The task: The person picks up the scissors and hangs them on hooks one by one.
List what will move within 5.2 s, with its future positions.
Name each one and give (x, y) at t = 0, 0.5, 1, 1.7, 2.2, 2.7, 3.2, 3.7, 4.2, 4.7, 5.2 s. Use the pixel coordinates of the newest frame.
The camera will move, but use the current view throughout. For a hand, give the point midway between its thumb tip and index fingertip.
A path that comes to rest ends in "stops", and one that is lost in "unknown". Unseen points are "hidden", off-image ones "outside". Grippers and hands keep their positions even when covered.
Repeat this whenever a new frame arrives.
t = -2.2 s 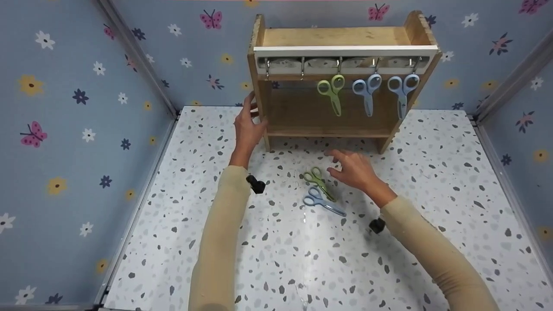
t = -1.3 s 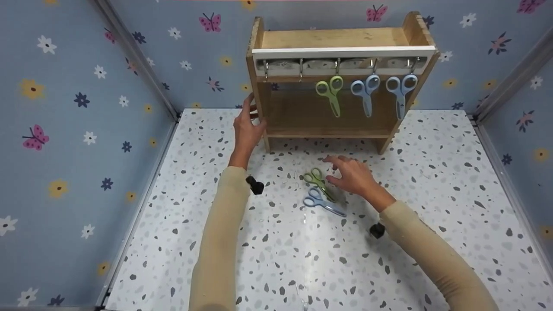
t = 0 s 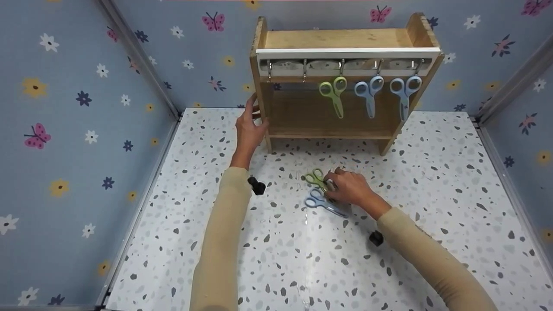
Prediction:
green scissors: (322, 184) (322, 183) (323, 182) (323, 183) (324, 184) (324, 184) (323, 184) (324, 183) (324, 180) (324, 172) (325, 164)
right hand: (319, 184) (319, 186) (323, 183) (323, 183) (324, 184) (324, 186) (324, 186) (323, 185) (323, 181) (325, 175) (327, 168)

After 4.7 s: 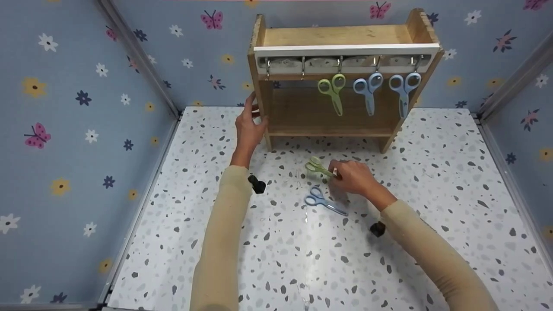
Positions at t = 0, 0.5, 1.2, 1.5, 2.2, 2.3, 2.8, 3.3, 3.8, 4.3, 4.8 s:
green scissors: (324, 170) (325, 162) (326, 154) (324, 152) (320, 144) (319, 143) (318, 136) (316, 131) (314, 126) (311, 122) (308, 113)
right hand: (325, 173) (327, 166) (328, 157) (326, 155) (325, 148) (324, 148) (323, 141) (321, 136) (318, 131) (316, 127) (313, 120)

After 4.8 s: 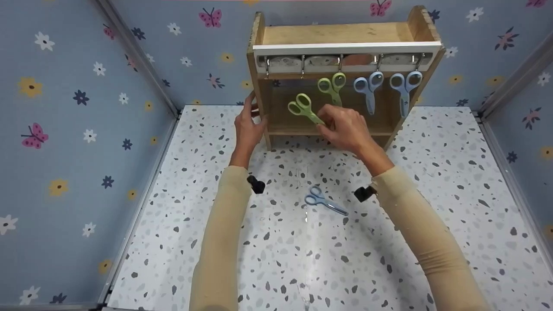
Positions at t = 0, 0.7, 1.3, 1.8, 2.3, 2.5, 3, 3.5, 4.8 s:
green scissors: (308, 112) (307, 103) (307, 97) (306, 96) (306, 96) (304, 97) stops
right hand: (313, 120) (310, 112) (310, 105) (308, 105) (307, 107) (307, 110) stops

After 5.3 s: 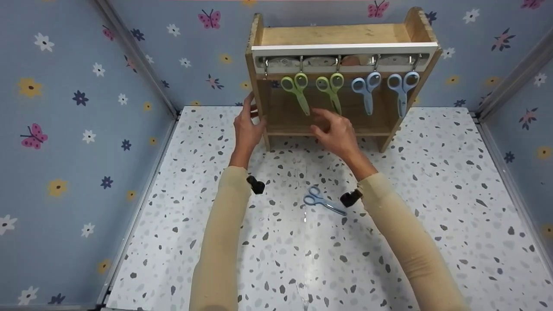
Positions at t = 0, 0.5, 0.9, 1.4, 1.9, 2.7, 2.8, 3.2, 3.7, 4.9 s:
right hand: (306, 115) (309, 120) (310, 125) (311, 133) (312, 138) (312, 148) (312, 149) (314, 153) (317, 158) (317, 185)

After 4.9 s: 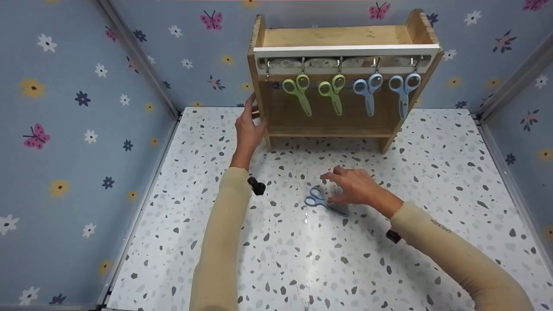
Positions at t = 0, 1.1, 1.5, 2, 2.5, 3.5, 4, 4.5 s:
right hand: (318, 186) (324, 201) (326, 203) (325, 200) (326, 200) (330, 201) stops

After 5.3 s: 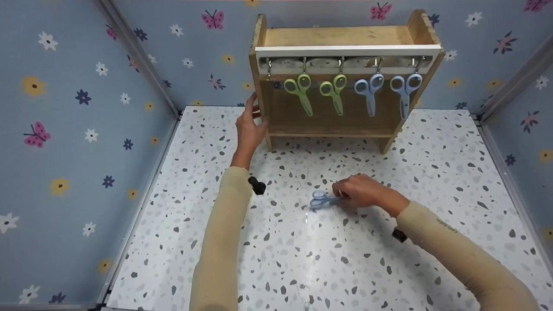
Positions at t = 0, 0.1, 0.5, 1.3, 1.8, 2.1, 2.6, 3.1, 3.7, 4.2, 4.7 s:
light blue scissors: (330, 200) (331, 199) (330, 194) (325, 173) (321, 164) (320, 162) (317, 155) (312, 147) (303, 139) (298, 128) (291, 116)
right hand: (335, 196) (336, 194) (335, 191) (330, 174) (325, 166) (325, 164) (322, 158) (317, 150) (309, 143) (304, 133) (298, 123)

